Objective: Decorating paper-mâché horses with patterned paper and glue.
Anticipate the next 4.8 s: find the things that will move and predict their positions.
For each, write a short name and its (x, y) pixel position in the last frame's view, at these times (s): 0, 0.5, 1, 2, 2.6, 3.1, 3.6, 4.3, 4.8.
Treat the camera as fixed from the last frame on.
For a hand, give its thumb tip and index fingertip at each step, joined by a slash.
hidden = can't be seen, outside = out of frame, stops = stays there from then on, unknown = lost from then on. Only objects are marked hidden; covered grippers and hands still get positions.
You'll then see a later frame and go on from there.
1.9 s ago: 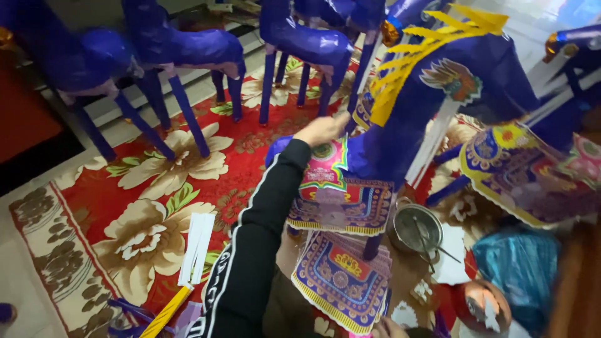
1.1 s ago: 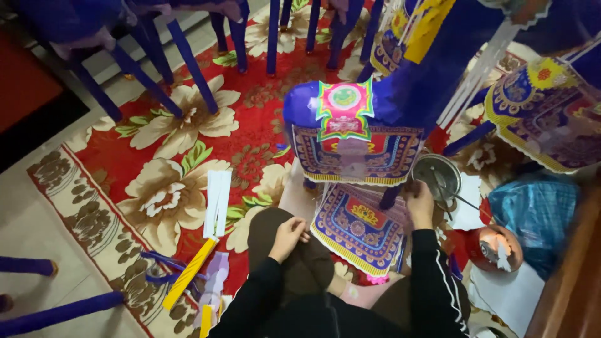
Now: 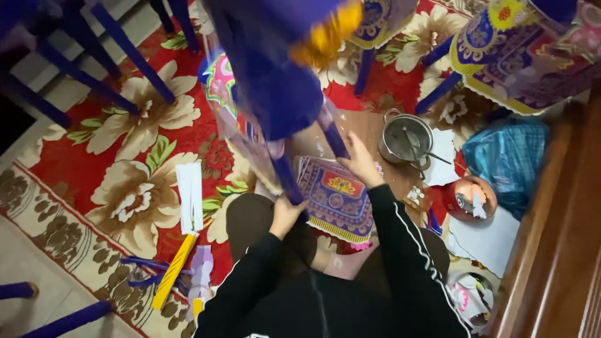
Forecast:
purple paper horse with yellow mane: (274, 94) (317, 93) (321, 98) (338, 75) stops
scalloped patterned chest paper with white back: (485, 239) (485, 239) (485, 239) (485, 239) (485, 239) (485, 239) (485, 239) (482, 240) (408, 203)
round orange container with paper cutouts: (470, 199) (470, 199) (470, 199) (470, 199) (465, 203) (459, 185) (461, 180) stops
left hand: (308, 200)/(300, 191) (286, 181)/(279, 170) (284, 174)/(278, 162) (277, 194)/(276, 185) (277, 197)/(277, 193) (277, 200)/(277, 197) (279, 197)/(280, 192) (284, 203)/(285, 195) (324, 208)/(328, 213)
right hand: (339, 156)/(350, 129) (339, 167)/(352, 147) (341, 165)/(355, 149) (419, 226)/(418, 227) (449, 211)/(450, 215) (448, 205)/(453, 207) (445, 228)/(458, 230) (464, 236)/(465, 242) (366, 218)/(364, 210)

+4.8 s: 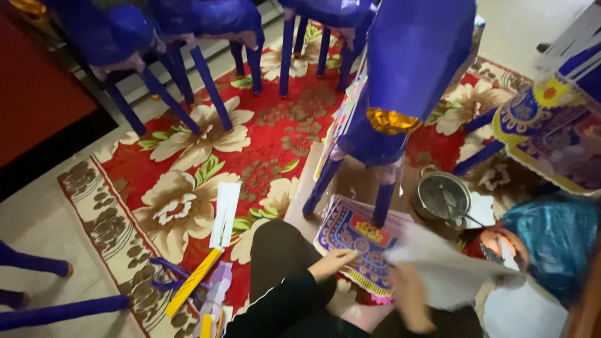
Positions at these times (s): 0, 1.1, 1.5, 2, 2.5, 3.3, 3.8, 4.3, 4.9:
scalloped patterned chest paper with white back: (446, 268) (360, 257) (361, 255) (359, 260) (369, 260) (368, 257) (364, 263) (358, 262) (358, 255)
thin dark glue brush: hidden (465, 210) (452, 221) (439, 248) (433, 278) (432, 278) (420, 258) (353, 236) (344, 256)
left hand: (354, 253)/(357, 258) (327, 247)/(331, 236) (328, 246)/(332, 236) (325, 254)/(332, 241) (332, 253)/(340, 238) (332, 254)/(339, 238) (328, 256)/(335, 240) (328, 254)/(330, 240) (326, 234)/(332, 241)
right hand: (396, 275)/(396, 265) (455, 228)/(457, 221) (445, 238)/(445, 229) (436, 263)/(435, 256) (436, 306)/(432, 299) (442, 310)/(435, 300) (422, 288)/(420, 279) (362, 264)/(357, 253) (352, 287)/(349, 277)

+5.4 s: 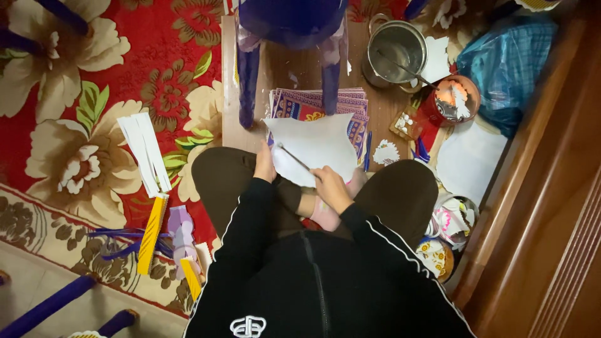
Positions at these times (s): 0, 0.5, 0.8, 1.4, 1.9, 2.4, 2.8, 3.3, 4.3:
scalloped patterned chest paper with white back: (312, 148) (311, 150) (310, 150) (310, 151) (312, 151) (314, 148) (332, 146) (332, 156) (294, 91)
thin dark glue brush: (300, 162) (319, 180) (380, 162) (403, 158) (345, 133) (418, 93) (416, 62) stops
left hand: (261, 139)/(278, 139) (267, 135)/(280, 136) (270, 134)/(281, 136) (279, 153)/(280, 139) (281, 154)/(282, 139) (285, 150)/(284, 139) (309, 148)/(304, 128) (303, 132)/(302, 123) (215, 44)/(222, 42)
right hand: (316, 178)/(311, 171) (343, 194)/(337, 186) (392, 169)/(387, 167) (408, 157)/(406, 154) (359, 143)/(357, 138) (413, 107)/(411, 108) (339, 116)/(340, 114) (313, 124)/(313, 121) (361, 34)/(356, 46)

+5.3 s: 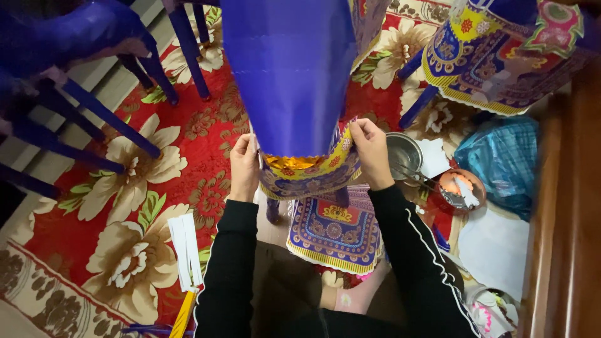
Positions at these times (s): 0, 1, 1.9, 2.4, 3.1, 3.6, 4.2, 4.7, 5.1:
scalloped patterned chest paper with white back: (308, 174) (330, 171) (333, 173) (332, 168) (272, 180) (310, 177) stops
left hand: (253, 137)/(259, 138) (271, 154)/(272, 144) (281, 148)/(283, 141) (272, 130)/(274, 125) (267, 128)/(265, 127) (232, 170)/(225, 160) (309, 211)/(315, 200) (318, 186)/(311, 160) (283, 238)/(279, 236)
right hand: (353, 123)/(347, 127) (337, 132)/(337, 135) (328, 136)/(330, 136) (337, 129)/(334, 125) (354, 122)/(332, 116) (341, 157)/(343, 150) (323, 179)/(324, 168) (322, 182)/(322, 170) (351, 177)/(357, 165)

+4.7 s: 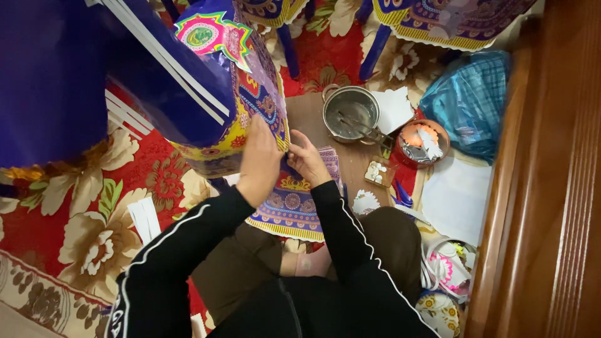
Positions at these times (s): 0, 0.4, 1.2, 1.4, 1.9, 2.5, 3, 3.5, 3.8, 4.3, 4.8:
purple paper horse with yellow mane: (207, 99) (207, 99) (224, 101) (222, 98) (221, 98) (228, 102) (259, 114) (230, 124) (230, 124) (230, 124) (270, 99)
left hand: (280, 151)/(267, 123) (260, 206)/(258, 205) (239, 187)/(229, 179) (239, 186)/(228, 179) (238, 185)/(228, 176) (243, 186)/(234, 172) (261, 202)/(251, 185) (243, 187)/(249, 172) (240, 193)/(247, 171) (239, 194)/(248, 173) (264, 208)/(257, 189)
right hand: (291, 144)/(291, 130) (325, 133)/(330, 119) (277, 97)/(270, 78) (274, 91)/(275, 68) (291, 82)/(274, 73) (315, 150)/(309, 133) (320, 168)/(325, 150) (266, 240)/(251, 223) (248, 213)/(223, 189) (240, 220)/(223, 195) (329, 170)/(321, 138)

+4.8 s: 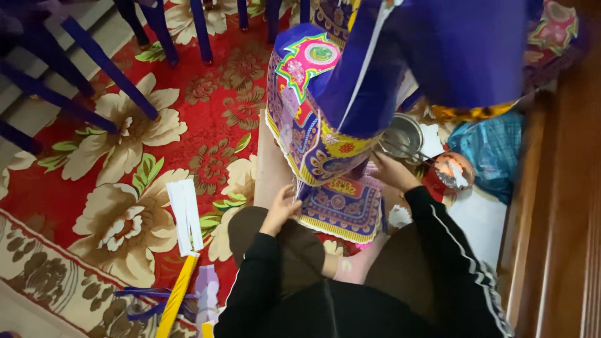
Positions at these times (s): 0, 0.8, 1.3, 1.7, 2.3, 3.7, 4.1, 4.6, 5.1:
purple paper horse with yellow mane: (338, 103) (333, 118) (344, 120) (328, 120) (317, 117) (317, 119) (317, 120) (329, 122) (337, 143)
left hand: (300, 202)/(293, 185) (297, 186)/(290, 175) (286, 183)/(277, 167) (293, 211)/(289, 202) (330, 194)/(308, 186) (322, 195)/(311, 192) (322, 194)/(311, 191) (318, 200)/(307, 190) (297, 169)/(288, 154)
right hand: (369, 176)/(367, 147) (349, 184)/(352, 169) (322, 206)/(330, 189) (325, 216)/(326, 209) (348, 156)/(349, 144) (346, 140)/(357, 127) (353, 129)/(371, 117) (339, 200)/(341, 199) (324, 226)/(331, 206)

